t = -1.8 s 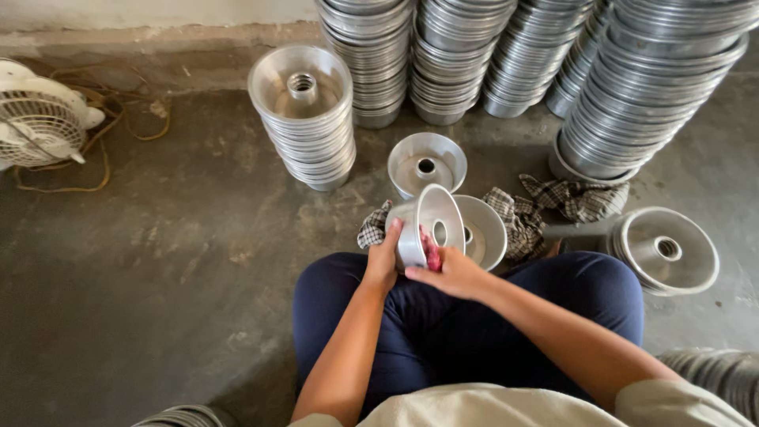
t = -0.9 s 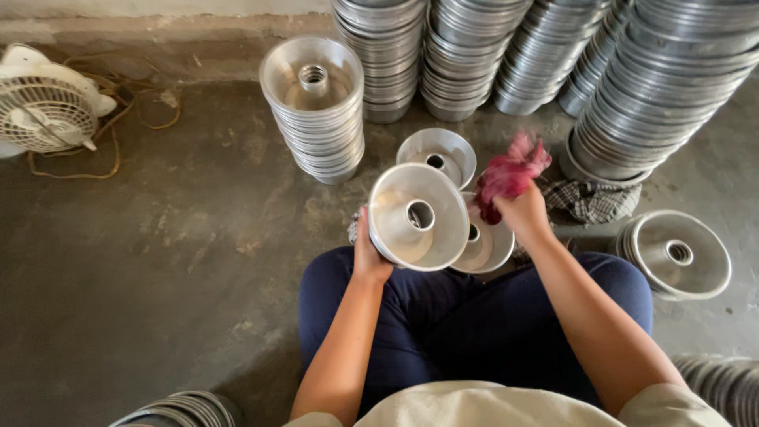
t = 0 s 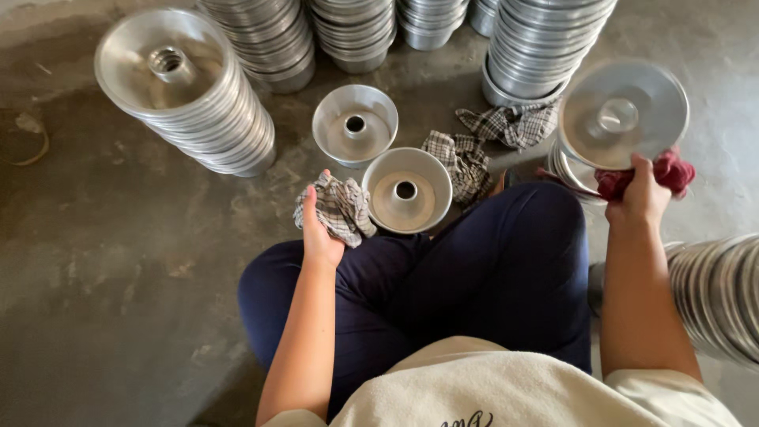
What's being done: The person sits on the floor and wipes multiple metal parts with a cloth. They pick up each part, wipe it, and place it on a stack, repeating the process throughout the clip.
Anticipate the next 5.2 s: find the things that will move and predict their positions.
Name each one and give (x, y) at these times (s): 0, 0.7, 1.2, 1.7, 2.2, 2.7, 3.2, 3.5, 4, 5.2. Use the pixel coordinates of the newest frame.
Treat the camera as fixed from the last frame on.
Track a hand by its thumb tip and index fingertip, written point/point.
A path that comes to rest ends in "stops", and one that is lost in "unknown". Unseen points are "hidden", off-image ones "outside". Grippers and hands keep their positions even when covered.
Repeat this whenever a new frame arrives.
aluminum tube cake pan: (621, 116) (601, 172) stops
aluminum tube cake pan: (164, 62) (164, 62) (164, 62) (164, 62) (187, 102) (206, 155) (233, 138) (234, 146) (295, 77) (366, 176)
stack of aluminum tube pans: (204, 114) (204, 114) (204, 114) (204, 114) (215, 150) (242, 198) (254, 193) stops
red checked cloth: (650, 177) (570, 134) (361, 168) (230, 150) (265, 177) (298, 216) (321, 151) (327, 156) (380, 138) (430, 218)
black and white checked cloth: (337, 209) (323, 209) (251, 214) (256, 217) (252, 221) (206, 250) (163, 185) (173, 186) (191, 192) (318, 237)
left hand: (310, 189)/(329, 173) (299, 191)/(311, 172) (207, 204)/(214, 183) (227, 200)/(240, 191) (220, 207)/(238, 194) (192, 231)/(187, 223) (191, 156)/(171, 177) (188, 163)/(159, 168) (199, 157)/(218, 161) (311, 184)/(342, 178)
right hand: (637, 156)/(643, 150) (604, 115)/(594, 106) (352, 163)/(374, 130) (222, 153)/(185, 104) (248, 168)/(231, 143) (287, 207)/(259, 178) (285, 129)/(301, 105) (291, 134)/(302, 123) (357, 104)/(350, 74) (414, 181)/(422, 174)

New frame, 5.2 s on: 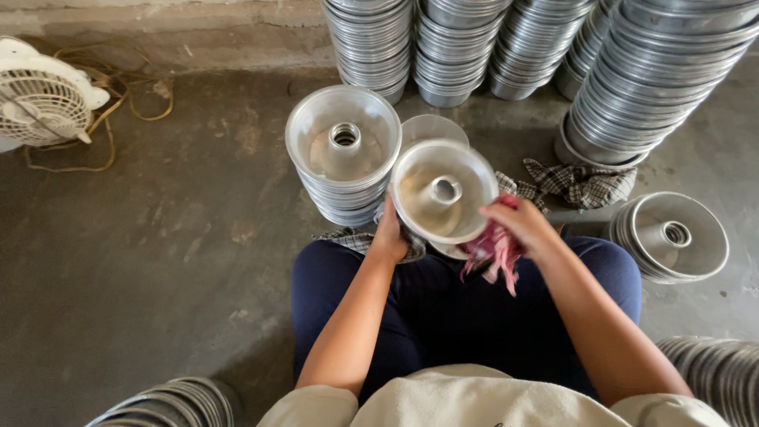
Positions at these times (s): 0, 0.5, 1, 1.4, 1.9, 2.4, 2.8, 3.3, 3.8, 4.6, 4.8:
aluminum tube cake pan: (444, 191) (443, 217) (439, 217) (450, 213) (439, 221) (449, 216) (445, 204) (492, 235) (483, 259) (507, 217) (513, 221)
red checked cloth: (495, 244) (457, 204) (453, 245) (441, 205) (470, 247) (533, 186) (482, 235) (508, 278) (527, 285) (541, 232) (561, 249)
black and white checked cloth: (382, 237) (388, 214) (378, 216) (388, 216) (382, 221) (386, 242) (388, 240) (424, 268) (432, 293) (478, 248) (473, 242)
left hand: (389, 187)/(417, 188) (419, 211)/(424, 213) (399, 205)/(409, 207) (411, 213)/(421, 215) (394, 199)/(411, 202) (390, 205)/(415, 198) (423, 213)/(440, 214) (475, 259)/(481, 265) (497, 285)/(495, 272) (506, 250)/(506, 245) (520, 279)/(519, 262)
right hand: (487, 206)/(495, 201) (432, 242)/(420, 228) (465, 232)/(468, 238) (407, 242)/(409, 231) (458, 274)/(466, 259) (513, 198)/(537, 174) (460, 280)/(448, 255) (540, 243)/(525, 232) (518, 307)/(522, 287) (535, 243)/(551, 223) (547, 230)/(569, 214)

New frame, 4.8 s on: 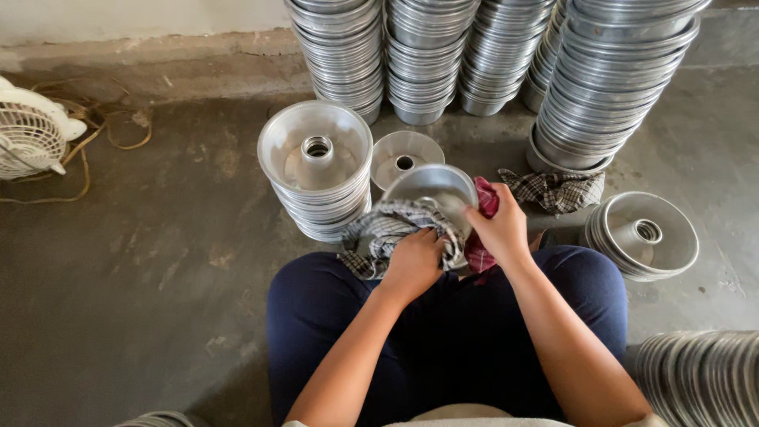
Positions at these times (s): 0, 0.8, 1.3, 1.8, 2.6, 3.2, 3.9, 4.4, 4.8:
aluminum tube cake pan: (432, 204) (636, 165) (608, 180) stops
aluminum tube cake pan: (315, 148) (315, 148) (315, 148) (315, 148) (269, 113) (394, 182) (412, 205) (287, 98) (242, 141)
aluminum tube cake pan: hidden hidden hidden hidden (269, 159) (362, 209) (375, 211) (396, 211) (397, 223)
red checked cloth: (483, 223) (626, 223) (540, 166) (344, 147) (355, 151) (457, 223) (401, 257) (389, 123) (316, 159)
black and white checked cloth: (397, 232) (357, 225) (345, 224) (359, 222) (360, 222) (333, 219) (333, 211) stops
left hand: (449, 261)/(445, 244) (348, 203)/(350, 200) (324, 207)/(318, 198) (313, 194)/(342, 196) (317, 193)/(346, 197) (338, 200)/(356, 192) (359, 201)/(356, 192) (342, 195)/(366, 191) (341, 200)/(366, 186)
right hand: (465, 207)/(484, 188) (662, 202)/(671, 207) (555, 124)/(555, 122) (305, 128)/(324, 106) (331, 112)/(336, 117) (432, 187)/(439, 174) (379, 232)/(395, 230) (358, 183)/(342, 158) (308, 151)/(298, 123)

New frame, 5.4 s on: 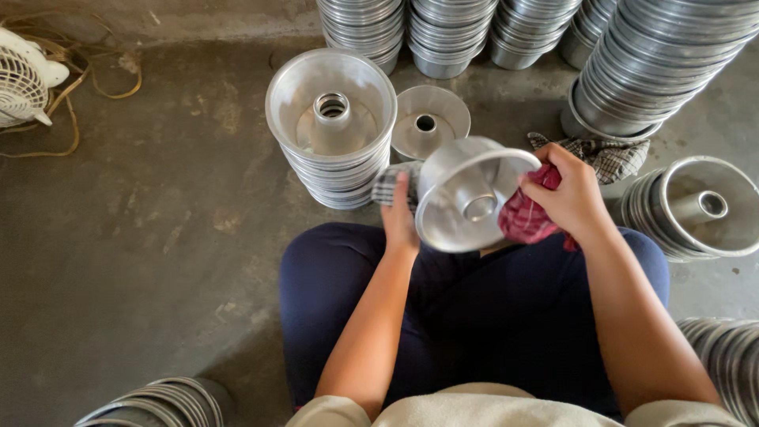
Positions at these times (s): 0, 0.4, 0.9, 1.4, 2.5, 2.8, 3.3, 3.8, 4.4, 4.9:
aluminum tube cake pan: (474, 197) (481, 147) (488, 143) (484, 143) (447, 194) (444, 186) (456, 194) (459, 189) (458, 188) (441, 170)
red checked cloth: (530, 210) (545, 160) (528, 177) (515, 196) (470, 199) (443, 221) (445, 227) (534, 163) (531, 167) (434, 167)
black and white checked cloth: (394, 185) (406, 201) (380, 184) (402, 185) (393, 173) (382, 182) (396, 181) (393, 183) (390, 185) (393, 193)
left hand: (399, 176)/(404, 171) (382, 182)/(389, 177) (366, 172)/(368, 159) (393, 160)/(396, 180) (427, 184)/(416, 161) (405, 175)/(402, 170) (412, 180)/(422, 180) (407, 169)/(423, 156) (398, 178)/(421, 169) (417, 186)/(431, 184)
right hand: (520, 183)/(533, 166) (519, 169)/(528, 163) (522, 169)/(532, 160) (519, 161)/(521, 159) (473, 172)/(458, 180) (454, 223)/(455, 220) (431, 257)/(428, 208) (511, 154)/(505, 143) (522, 179)/(530, 154) (436, 200)/(433, 190)

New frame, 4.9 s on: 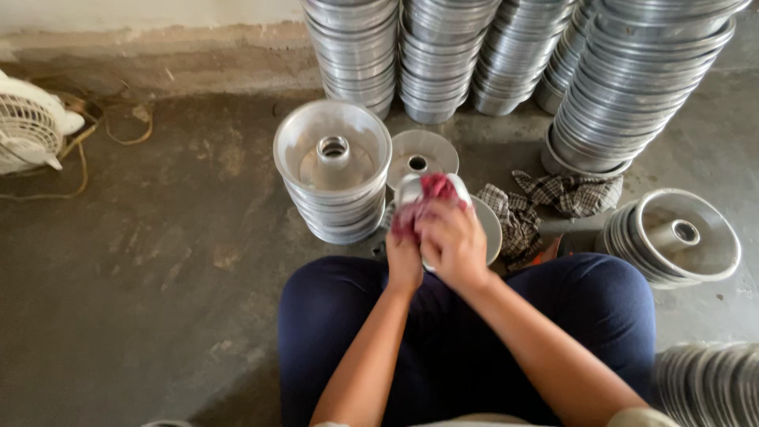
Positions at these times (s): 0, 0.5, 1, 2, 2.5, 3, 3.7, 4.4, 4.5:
aluminum tube cake pan: (432, 206) (434, 221) (440, 220) (609, 187) (708, 218) (679, 231) stops
red checked cloth: (425, 204) (468, 204) (490, 252) (590, 255) (650, 267) (559, 203) (401, 166) (413, 176) (416, 175)
black and white checked cloth: (387, 228) (393, 221) (385, 216) (399, 229) (398, 233) (399, 233) (304, 222) (304, 215) (300, 215)
left hand: (409, 222)/(423, 219) (411, 218)/(423, 215) (409, 210)/(414, 220) (376, 209)/(382, 204) (375, 210)/(383, 208) (378, 209)/(387, 209) (301, 203)/(311, 200) (312, 195)/(321, 204) (311, 195)/(312, 195)
right hand: (427, 235)/(424, 226) (459, 216)/(463, 201) (494, 217)/(473, 226) (593, 234)/(612, 226) (649, 250)/(694, 232) (571, 194)/(577, 181) (373, 148)/(391, 135) (387, 146)/(395, 149) (388, 144)/(396, 150)

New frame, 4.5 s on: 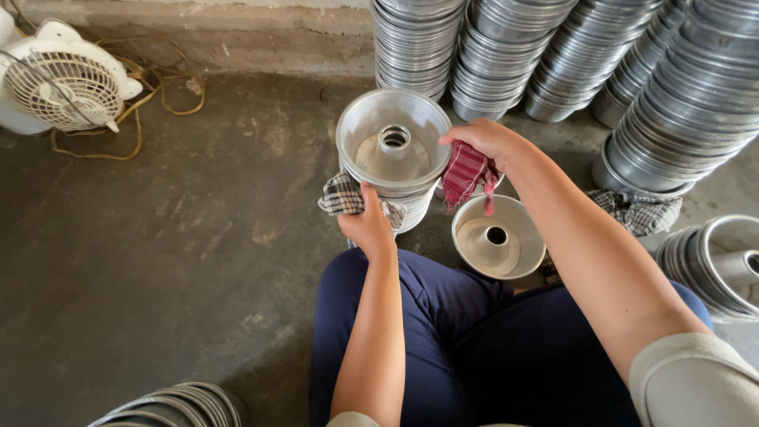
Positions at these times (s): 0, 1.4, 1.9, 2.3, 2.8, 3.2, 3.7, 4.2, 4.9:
aluminum tube cake pan: (394, 138) (397, 101) (506, 187) (533, 203) (518, 234) (521, 234) (568, 185) (496, 211) (503, 240)
red checked cloth: (468, 173) (477, 95) (584, 202) (577, 250) (575, 216) (579, 218) (578, 259) (588, 206) (522, 248)
black and white checked cloth: (352, 200) (364, 207) (439, 212) (449, 207) (439, 222) (439, 221) (461, 216) (430, 209) (454, 207)
left hand: (366, 182)/(365, 183) (374, 197)/(386, 199) (474, 223)/(468, 204) (479, 231)/(466, 205) (441, 201)/(446, 205) (433, 201)/(442, 221) (436, 209)/(450, 203) (453, 209)/(449, 196) (487, 235)/(473, 194)
right hand: (444, 139)/(451, 146) (479, 154)/(455, 147) (580, 227)/(588, 208) (565, 214)/(573, 201) (558, 242)/(570, 246) (563, 248)/(572, 248) (586, 221)/(599, 212) (586, 210)/(598, 200) (525, 227)/(508, 225)

